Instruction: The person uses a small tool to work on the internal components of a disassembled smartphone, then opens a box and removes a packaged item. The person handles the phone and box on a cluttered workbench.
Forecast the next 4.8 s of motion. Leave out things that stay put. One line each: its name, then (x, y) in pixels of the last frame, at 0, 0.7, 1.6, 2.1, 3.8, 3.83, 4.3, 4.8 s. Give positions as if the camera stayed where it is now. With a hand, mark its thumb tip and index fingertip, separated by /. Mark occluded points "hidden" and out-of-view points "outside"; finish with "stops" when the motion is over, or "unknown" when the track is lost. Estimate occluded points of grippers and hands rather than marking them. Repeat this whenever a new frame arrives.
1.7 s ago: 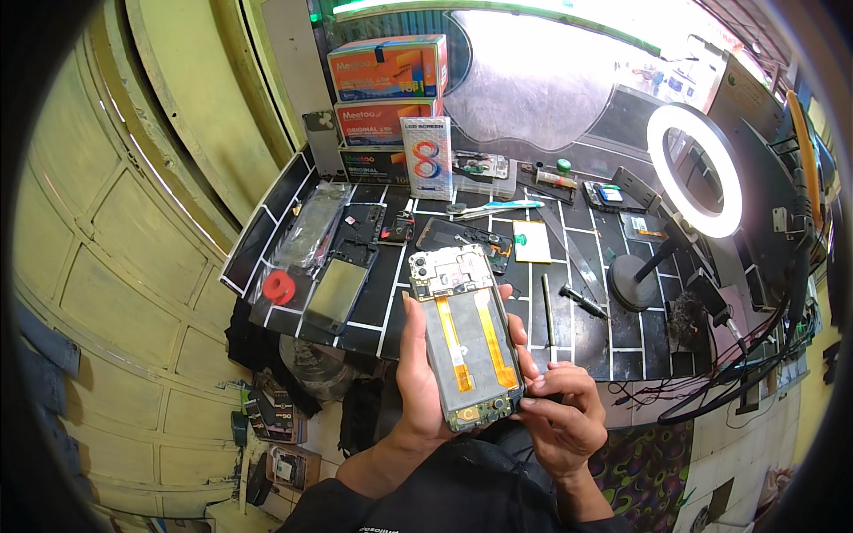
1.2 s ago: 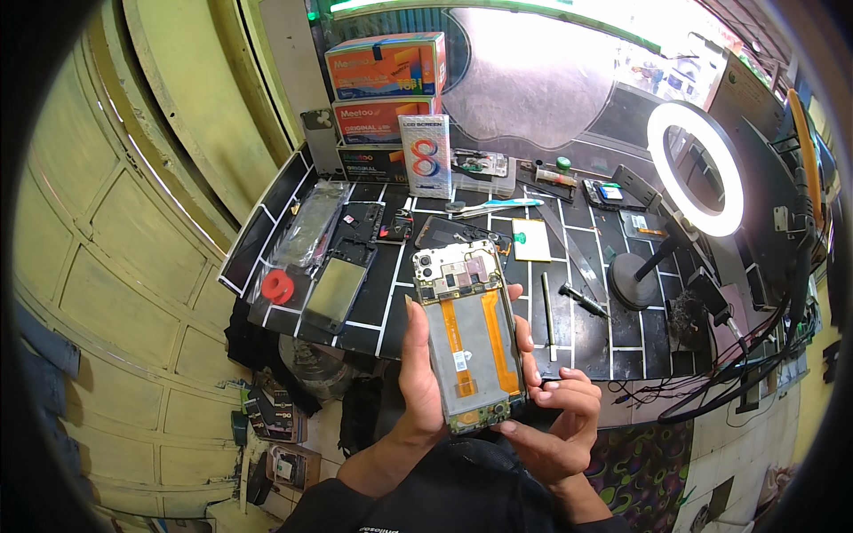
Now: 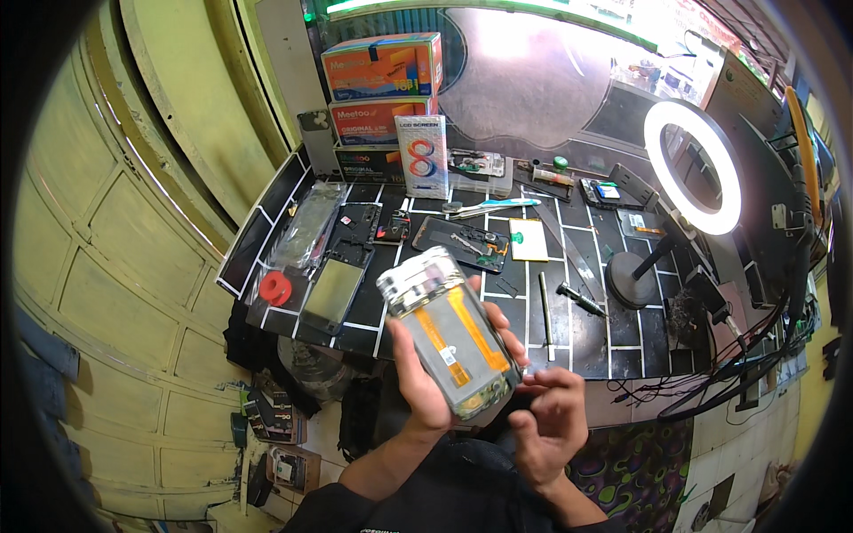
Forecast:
left hand: (375, 321)/(473, 278) (434, 353)/(408, 306) (408, 315)/(399, 302) (409, 323)/(398, 309) stops
right hand: (498, 412)/(523, 398) (500, 359)/(518, 309) (591, 201)/(598, 200) (591, 201)/(600, 195) (592, 182)/(597, 187) (591, 185)/(595, 190) (598, 202)/(596, 204) (616, 195)/(614, 198)

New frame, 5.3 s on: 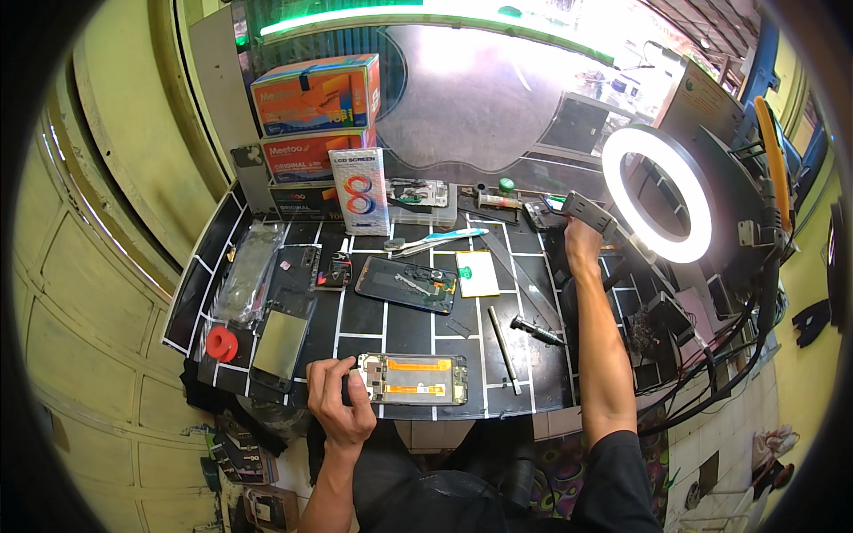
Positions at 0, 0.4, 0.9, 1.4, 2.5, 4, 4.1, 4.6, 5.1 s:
orange Meetoo box with blue tape: (316, 96) (316, 96) (316, 96) (313, 98) (386, 319) (412, 388) (417, 386) (409, 388) (406, 393)
right hand: (574, 213)/(570, 215) (567, 227)/(561, 221) (387, 133)/(414, 103) (338, 104)/(356, 63) (415, 388)/(476, 320) (497, 391)/(451, 328) (515, 376)/(464, 326) (445, 444)/(444, 347) (568, 368)/(498, 325)

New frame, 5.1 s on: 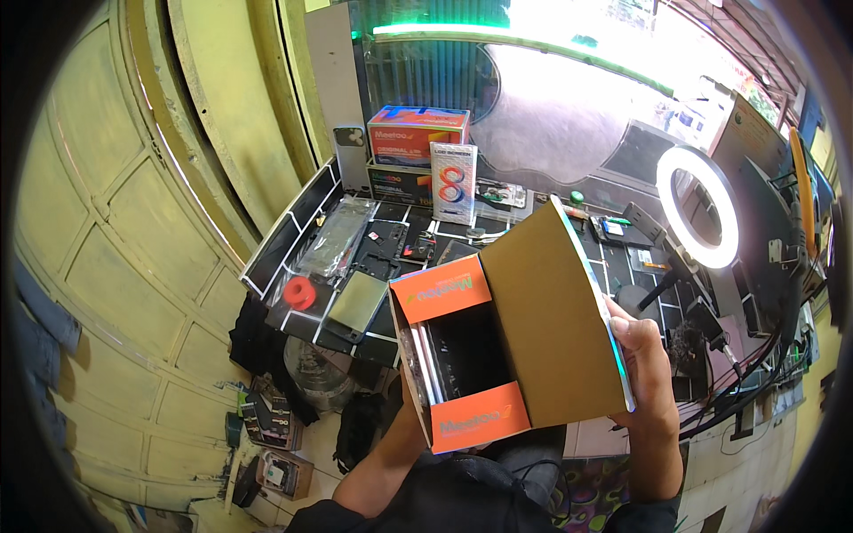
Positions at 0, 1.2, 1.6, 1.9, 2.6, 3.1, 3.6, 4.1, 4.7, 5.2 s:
orange Meetoo box with blue tape: (473, 349) (493, 266) (575, 244) (591, 269) (598, 297) (595, 310) (592, 301) (585, 305) (594, 302) (589, 282)
orange Meetoo box marked A11: (416, 136) (416, 136) (416, 136) (416, 136) (416, 136) (416, 136) (416, 136) (420, 135) (421, 136) (399, 105)
white LCD screen package: (453, 184) (453, 184) (453, 184) (456, 177) (425, 176) (334, 141) (348, 162) stops
left hand: (418, 337)/(459, 320) (412, 268)/(467, 249) (455, 169)/(389, 149) (476, 182)/(408, 144) (452, 189)/(398, 159) (359, 141)/(311, 125) (358, 158)/(324, 148) (413, 155)/(383, 115) (397, 157)/(377, 120) (364, 133)/(349, 97)
right hand: (616, 324)/(562, 293) (508, 366)/(577, 262) (579, 313)/(644, 250) (597, 339)/(664, 278) (603, 376)/(670, 313) (610, 385)/(675, 322) (604, 378)/(667, 318) (590, 378)/(654, 318) (599, 374)/(664, 316) (601, 350)/(662, 289)

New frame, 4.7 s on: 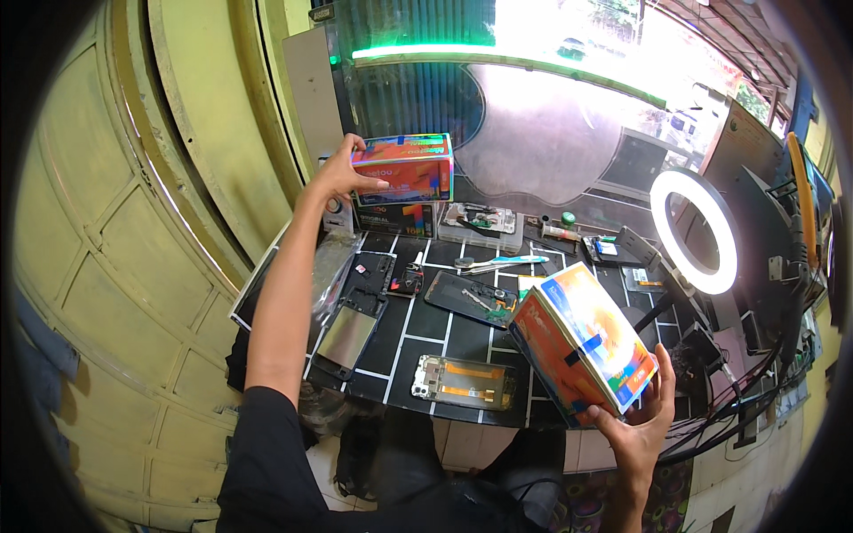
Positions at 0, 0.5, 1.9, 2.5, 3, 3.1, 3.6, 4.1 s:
disassembled smartphone with orange flex cables: (462, 382) (462, 382) (457, 383) (568, 288) (560, 302) (552, 301) stops
orange Meetoo box with blue tape: (582, 342) (578, 322) (400, 171) stops
orange Meetoo box marked A11: (403, 168) (372, 145) (342, 344) (448, 363) (462, 369) (461, 370) (463, 366) (461, 358)
left hand: (383, 185)/(362, 147) (345, 166)/(330, 127) (297, 393)/(275, 318) (394, 402)/(393, 334) (420, 408)/(417, 335) (425, 410)/(413, 327) (430, 402)/(408, 308) (439, 402)/(397, 304)
right hand: (591, 409)/(659, 344) (592, 385)/(657, 317) (480, 411)/(475, 358) (569, 316)/(587, 282) (549, 318)/(560, 286) (520, 342)/(526, 313) (492, 406)/(521, 324) (502, 396)/(514, 312)

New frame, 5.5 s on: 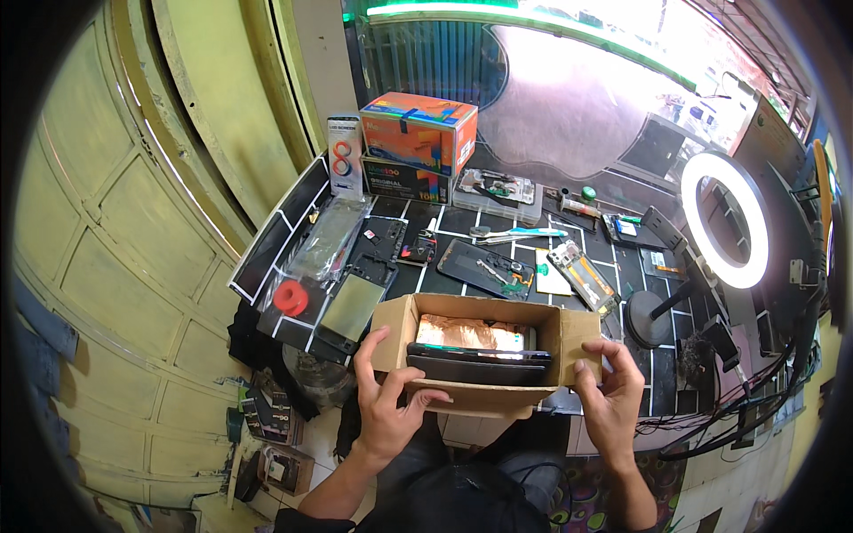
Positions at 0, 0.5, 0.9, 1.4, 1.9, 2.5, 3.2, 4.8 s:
orange Meetoo box marked A11: (480, 353) (481, 376) (476, 374) (475, 378) (475, 374) (484, 374) (486, 374) (499, 374)
copper-backed phone screen: (469, 336) (471, 360) (467, 359) (469, 365) (457, 363) hidden hidden hidden
left hand: (444, 391)/(419, 374) (429, 405)/(412, 404) (419, 404)/(414, 404) (416, 406)/(412, 411) (417, 407)/(412, 408) (424, 410)/(418, 413) (422, 407)/(421, 410) (428, 418)/(430, 421)
right hand: (575, 367)/(581, 348) (576, 410)/(585, 400) (566, 409)/(559, 387) (555, 426)/(542, 404) (529, 414)/(513, 385) (509, 424)/(496, 402) (518, 401)/(497, 374) (453, 402)/(449, 382)

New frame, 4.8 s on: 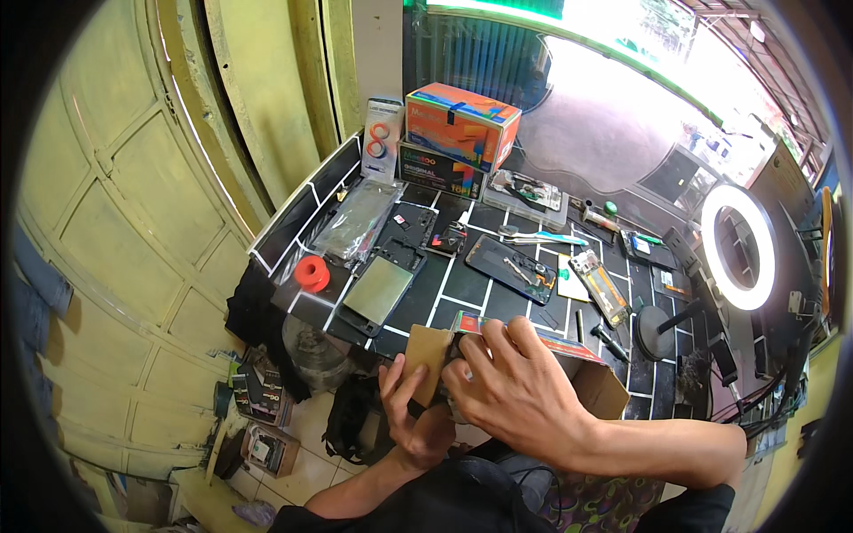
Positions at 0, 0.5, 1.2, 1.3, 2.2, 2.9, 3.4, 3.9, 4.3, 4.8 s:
white-edged phone frame: hidden (498, 384) (497, 394) (495, 405) (498, 399) (503, 403) (505, 399) (506, 402) (512, 401) (512, 398)
left hand: (444, 404)/(446, 407) (457, 412)/(449, 409) (460, 411)/(450, 406) (465, 410)/(449, 404) (468, 414)/(446, 411) (469, 417)/(445, 411) (470, 413)/(454, 410) (476, 414)/(453, 410) stops
right hand: (480, 387)/(479, 367) (497, 411)/(488, 370) (530, 422)/(506, 387) (523, 440)/(494, 408) (526, 410)/(535, 399) (543, 402)/(562, 403) (530, 395)/(560, 390) (536, 387)/(548, 369) (555, 396)/(565, 383) (558, 397)/(570, 381)

